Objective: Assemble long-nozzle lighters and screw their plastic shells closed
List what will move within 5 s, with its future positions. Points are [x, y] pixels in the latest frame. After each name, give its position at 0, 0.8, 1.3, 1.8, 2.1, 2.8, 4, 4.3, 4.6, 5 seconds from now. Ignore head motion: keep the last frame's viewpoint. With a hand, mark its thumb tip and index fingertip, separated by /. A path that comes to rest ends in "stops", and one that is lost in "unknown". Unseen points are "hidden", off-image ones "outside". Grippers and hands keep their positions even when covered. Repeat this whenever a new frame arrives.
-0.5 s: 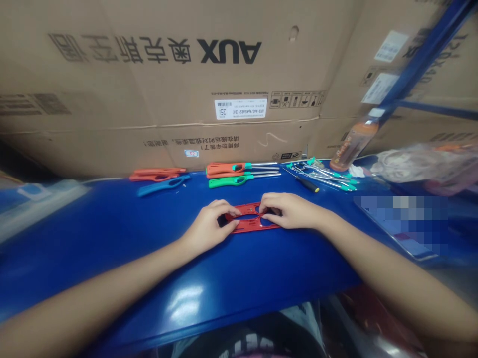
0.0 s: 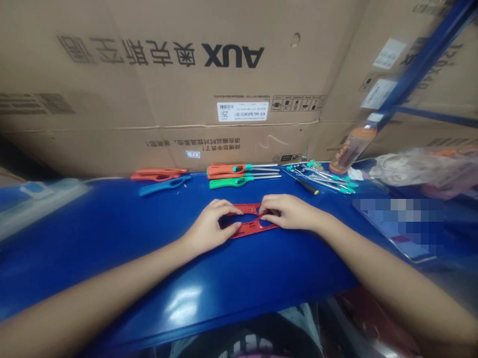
metal nozzle with green tip and wires: hidden hidden hidden hidden hidden [308, 161] [276, 209] [274, 214] [275, 216] [279, 217]
left hand: [239, 223]/[242, 216] [243, 232]/[250, 219] [264, 207]/[271, 200] [298, 170]/[293, 168] [301, 166]/[296, 167] [299, 164]/[295, 165] [254, 204]/[251, 207] [251, 212]/[255, 211] [248, 216]/[254, 212] [249, 219]/[254, 217]
right hand: [263, 219]/[262, 220] [313, 181]/[315, 185] [317, 171]/[313, 169] [314, 168]/[312, 168] [315, 172]/[313, 172] [320, 168]/[317, 171] [281, 211]/[275, 211] [279, 215]/[273, 217] [277, 214]/[275, 216] [281, 218]/[277, 222]

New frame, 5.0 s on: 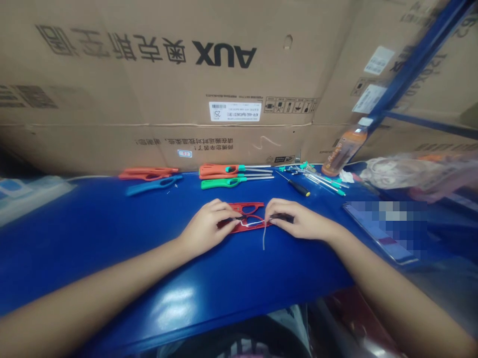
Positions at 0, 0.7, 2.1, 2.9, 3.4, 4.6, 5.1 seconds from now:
metal nozzle with green tip and wires: [269, 220] [270, 221] [271, 222] [271, 222] [282, 221] stops
right hand: [271, 220]/[267, 225] [271, 222]/[265, 225] [271, 223]/[266, 224] [268, 221]/[269, 227] [256, 228]/[256, 228] [257, 227]/[258, 229] [257, 232]/[260, 230]

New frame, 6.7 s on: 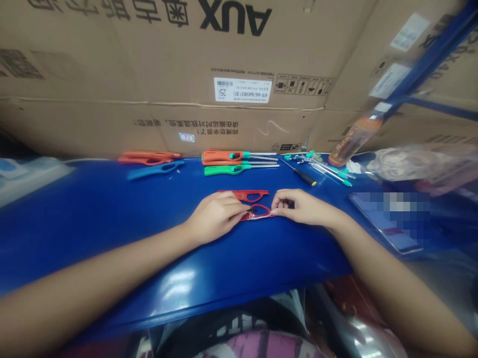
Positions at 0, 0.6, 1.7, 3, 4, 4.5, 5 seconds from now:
red lighter shell half (base): [248, 214] [246, 221] [251, 216] [241, 207] stops
metal nozzle with green tip and wires: [285, 211] [296, 211] [300, 215] [280, 194] [277, 195] [279, 195] [282, 197]
left hand: [246, 212]/[251, 211] [250, 225]/[256, 217] [252, 223]/[257, 216] [242, 209]/[252, 196] [241, 209]/[249, 199] stops
right hand: [269, 212]/[273, 213] [258, 219]/[258, 216] [263, 212]/[269, 217] [257, 210]/[256, 208] [258, 206]/[258, 208] [256, 206]/[259, 205] [259, 208]/[257, 210]

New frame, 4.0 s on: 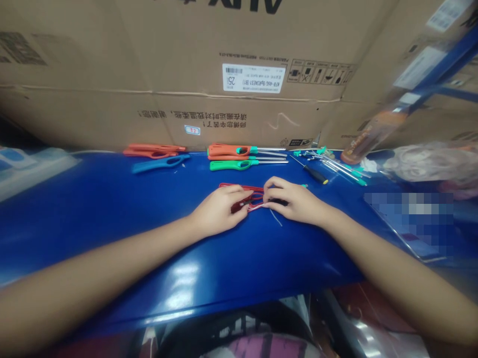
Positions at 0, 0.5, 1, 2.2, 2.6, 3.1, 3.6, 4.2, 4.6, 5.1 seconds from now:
red lighter shell half (base): [246, 203] [246, 200] [249, 201] [250, 203] [248, 204] [248, 204] [251, 205] [256, 206] stops
metal nozzle with green tip and wires: [288, 193] [289, 192] [292, 195] [294, 203] [295, 206] [291, 204] [299, 203] [308, 204] stops
left hand: [248, 206]/[257, 196] [253, 207]/[259, 196] [252, 206]/[259, 199] [248, 206]/[263, 198] [247, 207]/[262, 202] [246, 207]/[262, 204] [254, 206]/[264, 199] [255, 212]/[265, 204] [251, 214]/[260, 207] [251, 214]/[261, 206]
right hand: [266, 204]/[265, 206] [264, 204]/[266, 203] [267, 206]/[265, 208] [264, 207]/[262, 202] [265, 208]/[260, 205] [266, 208]/[259, 205] [270, 208]/[263, 204] [332, 160]/[324, 159] [312, 160]/[306, 153] [301, 155]/[296, 152]

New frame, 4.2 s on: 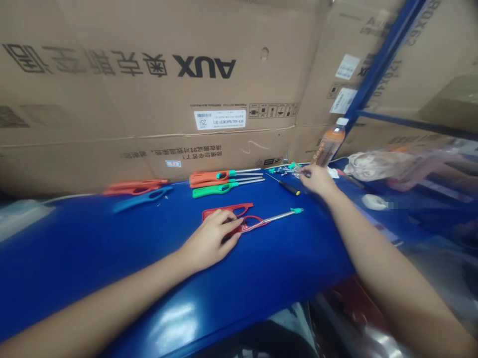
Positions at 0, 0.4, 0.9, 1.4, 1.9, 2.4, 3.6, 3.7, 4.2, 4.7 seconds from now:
red lighter shell half (base): [239, 227] [239, 228] [239, 227] [235, 229] [233, 229] [231, 231] [229, 231] [230, 231] [235, 230] [236, 228]
green plastic trigger: hidden hidden [273, 171] [260, 185] [256, 211] [245, 223] [241, 225] [242, 225] [245, 225] [244, 228]
right hand: [300, 174]/[295, 173] [285, 175]/[280, 170] [276, 172]/[272, 170] [263, 187]/[266, 186] [262, 211]/[263, 213] [255, 223]/[255, 228] [254, 226]/[258, 233] [254, 225]/[258, 233] [255, 225]/[253, 231] [247, 233]/[246, 215]

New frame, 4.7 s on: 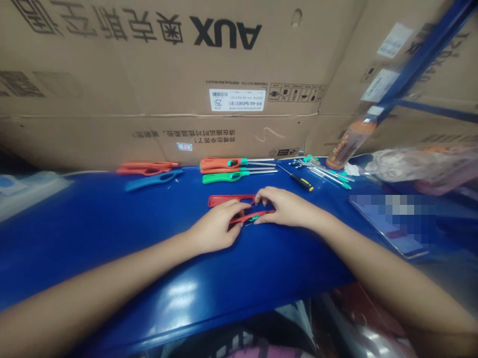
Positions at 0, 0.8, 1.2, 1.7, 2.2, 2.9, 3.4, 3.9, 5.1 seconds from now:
red lighter shell half (base): [246, 218] [238, 218] [241, 217] [242, 217] [236, 217] stops
metal nozzle with green tip and wires: hidden [271, 214] [303, 209] stops
small igniter with wire: hidden hidden hidden [317, 170] [245, 192] [244, 205] [244, 211] stops
left hand: [240, 224]/[254, 210] [246, 216]/[246, 220] [246, 215]/[248, 207] [238, 222]/[249, 208] [242, 208]/[247, 196] [239, 208]/[243, 202] [240, 210]/[247, 207] stops
right hand: [256, 224]/[256, 205] [261, 205]/[253, 189] [314, 173]/[314, 170] [313, 177]/[315, 177] [241, 204]/[248, 199] [251, 216]/[254, 215] [251, 210]/[255, 209] [249, 215]/[255, 215] [249, 213]/[256, 215]

